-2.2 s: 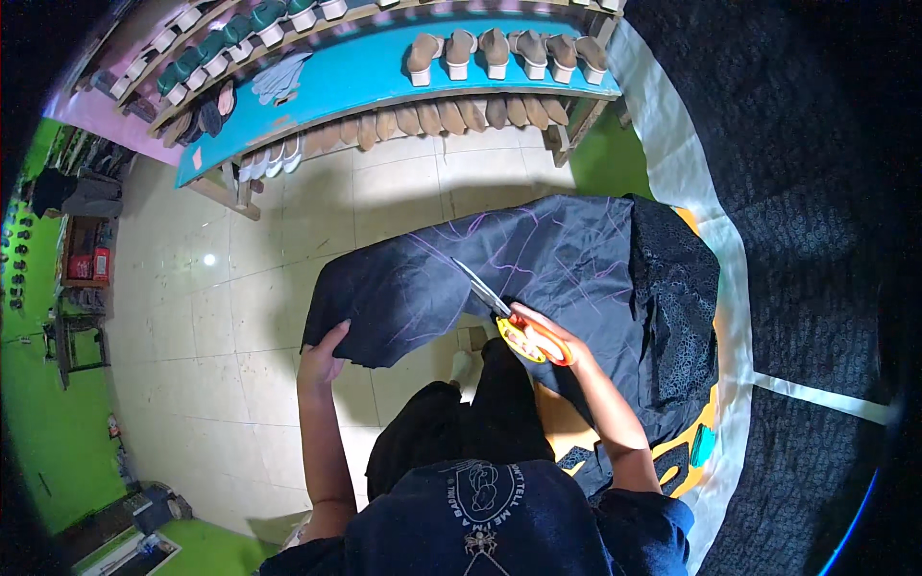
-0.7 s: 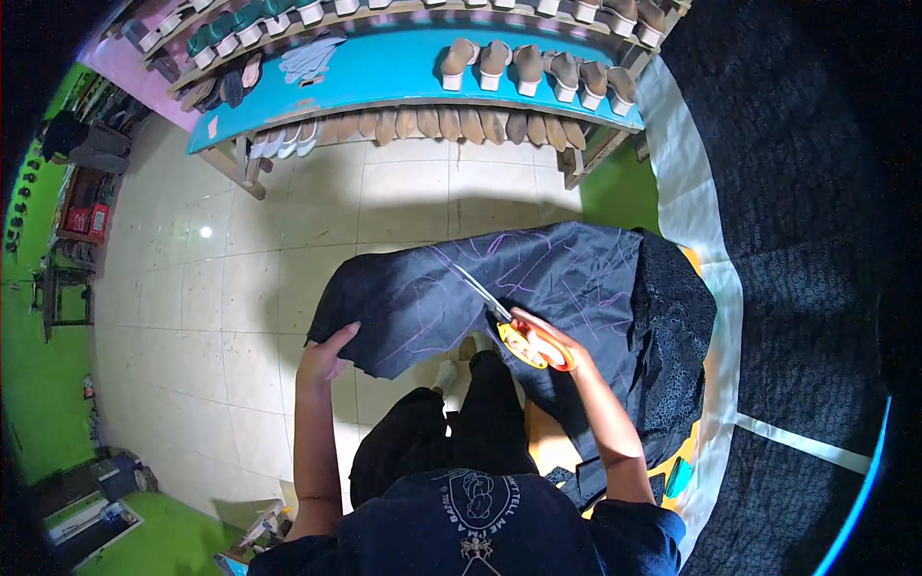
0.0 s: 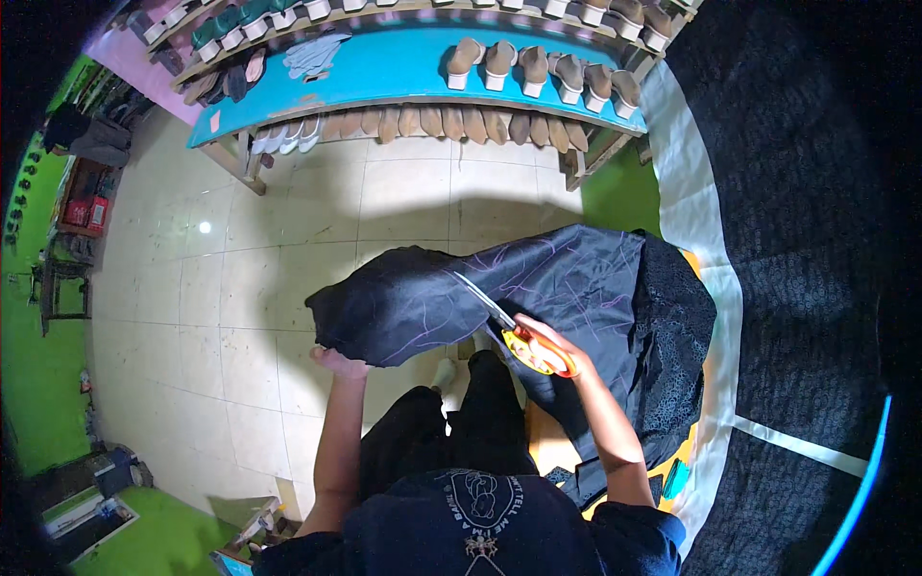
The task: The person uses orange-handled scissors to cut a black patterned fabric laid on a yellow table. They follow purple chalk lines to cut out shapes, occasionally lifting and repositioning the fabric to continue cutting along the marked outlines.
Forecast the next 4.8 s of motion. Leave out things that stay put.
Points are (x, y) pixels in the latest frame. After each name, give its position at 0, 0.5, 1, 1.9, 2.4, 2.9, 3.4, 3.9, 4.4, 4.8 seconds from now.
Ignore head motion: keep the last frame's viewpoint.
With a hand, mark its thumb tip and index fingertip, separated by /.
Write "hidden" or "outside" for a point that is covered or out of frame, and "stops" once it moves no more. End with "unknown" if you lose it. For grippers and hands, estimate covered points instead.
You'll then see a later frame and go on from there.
orange and yellow handled scissors: (517, 330) (518, 336) (515, 342) (608, 362) (546, 290) (607, 267) (672, 357) (669, 498) (558, 475) (560, 477)
large black patterned fabric with chalk lines: (555, 295) (554, 291) (554, 291) (631, 330) (616, 321) (643, 301) (665, 312) (676, 387) (625, 371) (611, 361)
left hand: (310, 349)/(334, 306) (298, 310)/(336, 259) (330, 271)/(351, 257) (562, 186)/(605, 191) (460, 134)/(502, 127) (563, 99)/(597, 101) (705, 169)/(728, 181) (742, 327)/(758, 339) (521, 338)/(529, 332) (468, 335)/(469, 330)
right hand: (520, 315)/(514, 338) (521, 322)/(513, 348) (519, 328)/(513, 354) (626, 373)/(601, 354) (560, 291)/(537, 282) (623, 268)/(596, 260) (683, 365)/(672, 332) (668, 518)/(670, 483) (565, 489)/(547, 477) (563, 482)/(551, 486)

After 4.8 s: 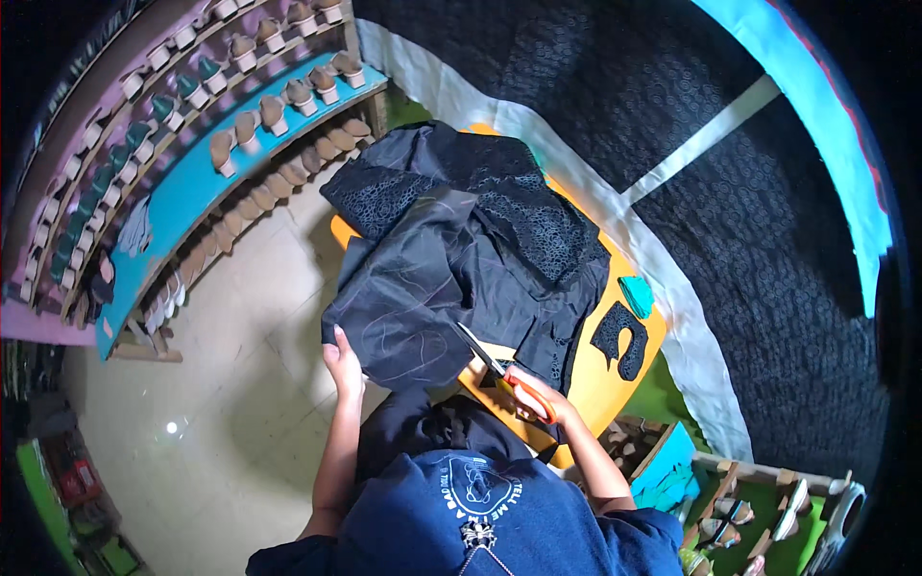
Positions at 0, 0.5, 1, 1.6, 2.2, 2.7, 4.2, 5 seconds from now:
orange and yellow handled scissors: (506, 374) (492, 352) (496, 351) (502, 351) (488, 351) (495, 358) (496, 345) (491, 337)
left hand: (337, 327)/(342, 324) (368, 350)/(348, 337) (377, 303)/(367, 279) (390, 241)/(384, 247) (390, 254)/(396, 238) (413, 319)/(394, 226) (415, 316)/(398, 220) (366, 346)/(351, 341)
right hand: (510, 377)/(508, 389) (499, 364)/(494, 365) (508, 357)/(503, 367) (506, 355)/(504, 365) (496, 359)/(496, 366) (498, 353)/(494, 368) (501, 354)/(498, 353) (496, 337)/(497, 352)

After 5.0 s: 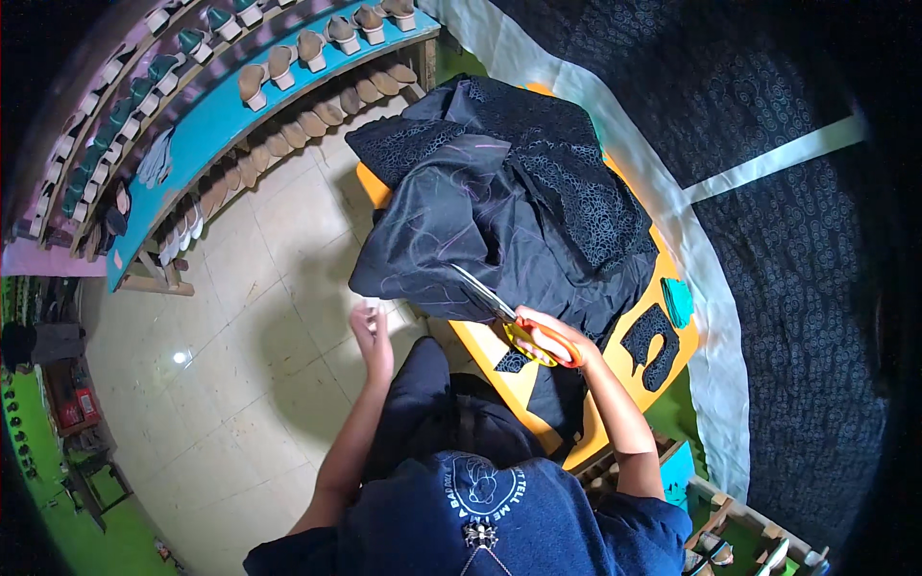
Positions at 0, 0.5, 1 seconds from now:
large black patterned fabric with chalk lines: (501, 204) (492, 216) (482, 221)
left hand: (377, 305)/(361, 297) (394, 315)/(385, 299) (379, 316)/(369, 303)

